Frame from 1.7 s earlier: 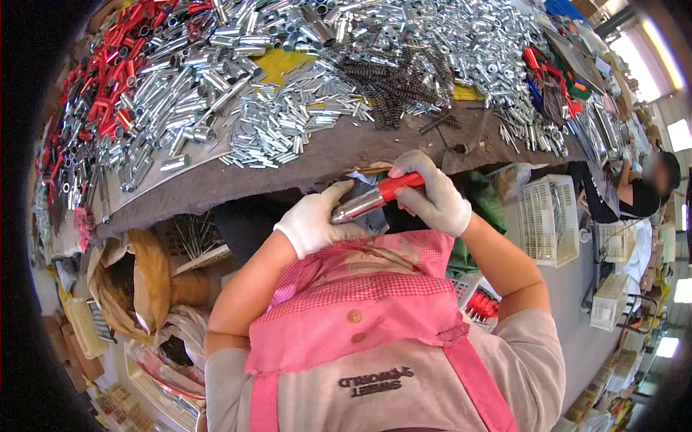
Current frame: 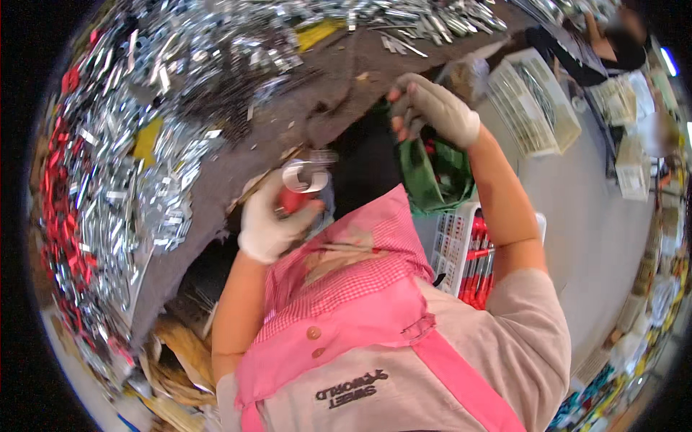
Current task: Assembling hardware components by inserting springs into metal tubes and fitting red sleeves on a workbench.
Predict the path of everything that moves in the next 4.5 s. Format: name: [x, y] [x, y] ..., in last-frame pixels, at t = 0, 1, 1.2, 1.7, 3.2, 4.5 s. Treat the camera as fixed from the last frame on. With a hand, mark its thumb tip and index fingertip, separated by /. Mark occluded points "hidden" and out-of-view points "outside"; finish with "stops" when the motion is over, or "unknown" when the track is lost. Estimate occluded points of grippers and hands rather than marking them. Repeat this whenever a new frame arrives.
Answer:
steel barrel assembly with red sleeve: [299, 190] [221, 183] [204, 199] [205, 185] [241, 171] [309, 280]
red and black pistol-grip handle: hidden hidden hidden hidden [447, 156] [321, 264]
red and black pistol-grip handle: hidden hidden hidden hidden [432, 146] [346, 34]
left hand: [318, 206]/[301, 171] [218, 174]/[206, 168] [203, 189]/[190, 176] [211, 181]/[202, 172] [257, 156]/[241, 149] [318, 302]/[324, 283]
right hand: [405, 94]/[394, 100] [417, 157]/[414, 167] [418, 147]/[415, 157] [416, 161]/[413, 170] [428, 159]/[428, 155] [337, 261]/[309, 260]

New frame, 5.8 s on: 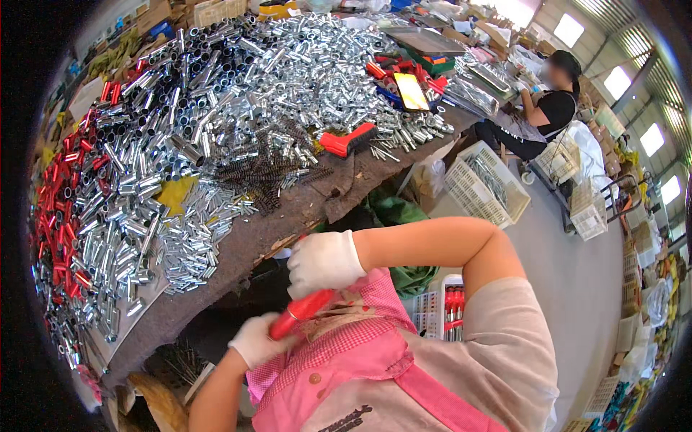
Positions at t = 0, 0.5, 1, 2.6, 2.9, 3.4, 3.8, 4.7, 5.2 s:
steel barrel assembly with red sleeve: [281, 326] [246, 321] [199, 268] [194, 260] [192, 272] [189, 289] [193, 290] [211, 267] [250, 269]
red and black pistol-grip handle: [314, 301] [321, 302] [278, 258] [295, 305] [286, 276] [289, 296] [283, 304] [279, 288] [259, 325]
left hand: [298, 342]/[286, 329] [251, 319]/[249, 307] [202, 261]/[200, 249] [209, 273]/[205, 264] [161, 270]/[151, 240] [141, 274]/[161, 275] [147, 266]/[165, 262] [186, 259]/[199, 246] [249, 269]/[257, 254]
right hand: [316, 295]/[308, 287] [301, 309]/[306, 318] [273, 279]/[257, 258] [284, 269]/[276, 306] [273, 291]/[268, 272] [274, 297]/[267, 292] [276, 304]/[259, 305] [294, 151]/[287, 142] [307, 118]/[303, 113]

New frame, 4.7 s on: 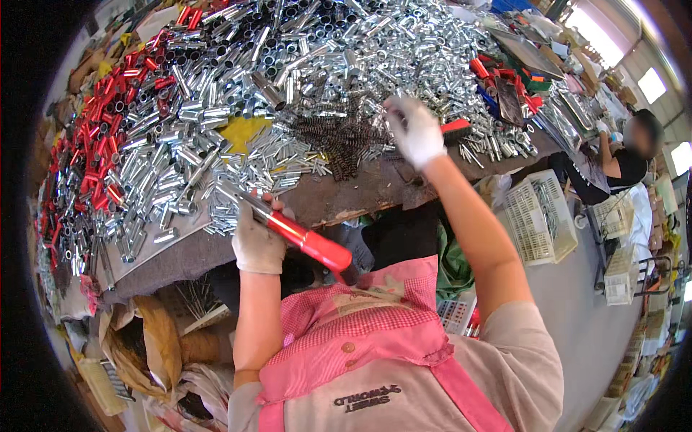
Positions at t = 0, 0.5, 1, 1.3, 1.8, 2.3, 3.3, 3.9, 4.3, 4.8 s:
steel barrel assembly with red sleeve: [265, 215] [311, 230] [323, 234] [320, 230] [306, 226] [310, 226] [327, 260] [327, 268] [329, 264] [341, 269]
red and black pistol-grip handle: [331, 257] [301, 290] [274, 257] [280, 262] [291, 271] [280, 280] [261, 295] [269, 297] [260, 303] [258, 303]
stepped steel nozzle pin: hidden [408, 92] [351, 187] [346, 184] [322, 185] [328, 181] [368, 220] [370, 226] [364, 227] [377, 236]
steel end cap: hidden hidden hidden hidden [384, 51] [391, 56] [352, 234] [352, 241] [352, 239] [362, 247]
left hand: [240, 200]/[258, 190] [311, 231]/[321, 217] [325, 237]/[332, 223] [323, 235]/[332, 217] [303, 224]/[321, 219] [310, 225]/[324, 219] [333, 268]/[334, 250] [338, 273]/[342, 258] [344, 263]/[339, 246] [343, 273]/[348, 264]
right hand: [389, 124]/[383, 113] [408, 95]/[404, 89] [365, 183]/[348, 183] [357, 185]/[342, 179] [395, 55]/[376, 49] [397, 53]/[389, 49] [366, 232]/[332, 192] [358, 240]/[331, 197] [362, 203]/[351, 214] [351, 239]/[351, 222]

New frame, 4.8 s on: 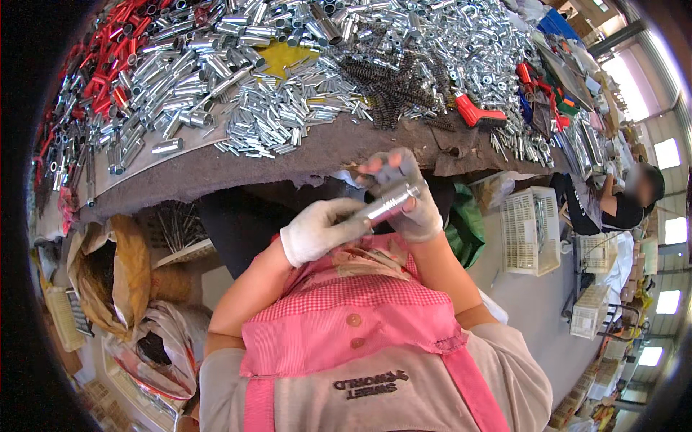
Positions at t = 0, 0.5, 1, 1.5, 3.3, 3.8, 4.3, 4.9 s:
steel barrel assembly with red sleeve: [362, 218] [349, 209] [304, 211] [344, 245] hidden [494, 322] hidden hidden
red and black pistol-grip handle: [260, 239] [259, 238] [386, 244] [357, 252] hidden [537, 350] hidden hidden
steel end cap: [400, 197] [393, 189] [260, 193] hidden hidden [467, 304] hidden hidden
left hand: [366, 222]/[370, 215] [362, 212]/[360, 203] [244, 158]/[249, 156] [340, 242]/[343, 244] [325, 220]/[325, 208] [295, 211]/[302, 212] [296, 166]/[304, 159] [278, 101]/[278, 88]
right hand: [394, 184]/[391, 169] [383, 176]/[388, 171] [372, 267]/[368, 223] [360, 260]/[359, 243] [336, 235]/[339, 232] [523, 361]/[524, 358] [454, 323]/[459, 323] [328, 104]/[316, 100]

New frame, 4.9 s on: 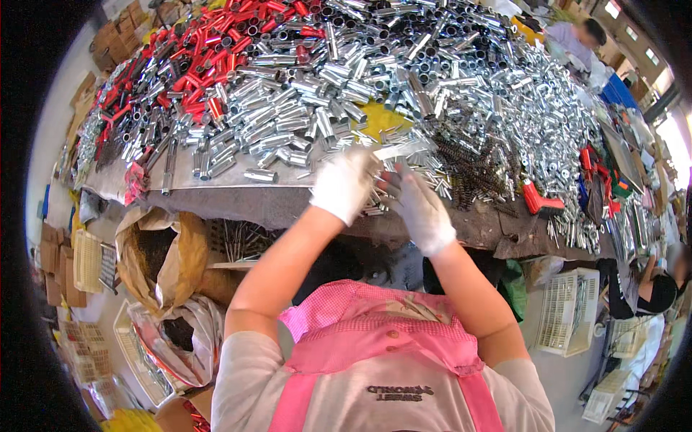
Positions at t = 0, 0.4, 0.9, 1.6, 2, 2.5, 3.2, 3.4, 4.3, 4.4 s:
slotted steel inner tube: [396, 151] [432, 177] [455, 188] [449, 208] [447, 224] [413, 213] [367, 215] stops
short steel sleeve: hidden hidden hidden [346, 127] [408, 207] [394, 201] [379, 173] [383, 178] [387, 182] [385, 183]
left hand: [370, 167]/[370, 154] [319, 127]/[329, 120] [316, 136]/[324, 126] [357, 143]/[354, 124] [393, 195]/[398, 181] [371, 193]/[387, 188] [364, 195]/[374, 184] [366, 202]/[377, 189] [364, 202]/[377, 195] [361, 199]/[376, 195]
right hand: [414, 181]/[402, 173] [433, 201]/[430, 188] [460, 218]/[464, 200] [454, 225]/[458, 207] [444, 237]/[445, 215] [409, 222]/[414, 187] [448, 101]/[451, 96] [448, 100]/[450, 95] [473, 106]/[468, 93] [458, 126]/[447, 117]

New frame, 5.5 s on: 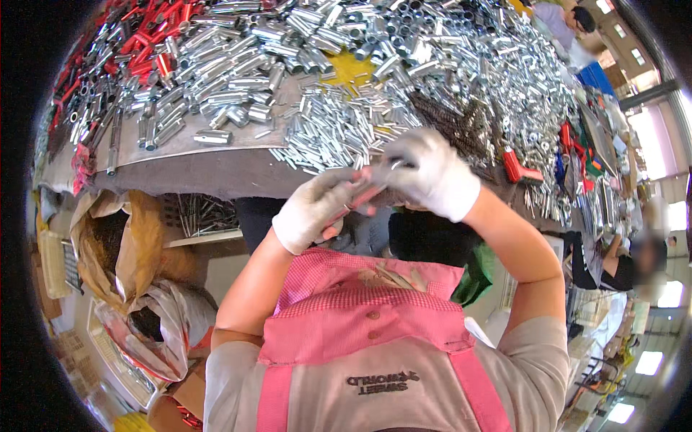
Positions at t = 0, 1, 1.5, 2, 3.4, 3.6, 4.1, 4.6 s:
slotted steel inner tube: [348, 204] [328, 220] [326, 222] [332, 221] [264, 190] hidden hidden hidden
wide steel outer tube: [378, 179] [347, 180] [344, 172] [347, 176] [254, 130] [312, 157] [373, 211] [375, 210]
red metal sleeve: hidden hidden hidden hidden [365, 55] [403, 105] [415, 198] [422, 179]
left hand: [348, 184]/[360, 181] [319, 197]/[332, 203] [324, 195]/[338, 186] [333, 202]/[343, 186] [249, 146]/[262, 140] [313, 172]/[318, 167] [375, 233]/[363, 208] [387, 242]/[374, 216]
right hand: [397, 180]/[370, 175] [383, 158]/[386, 150] [385, 149]/[385, 142] [358, 202]/[355, 188] [362, 71]/[357, 34] [394, 122]/[389, 91] [423, 206]/[412, 180] [438, 189]/[432, 145]

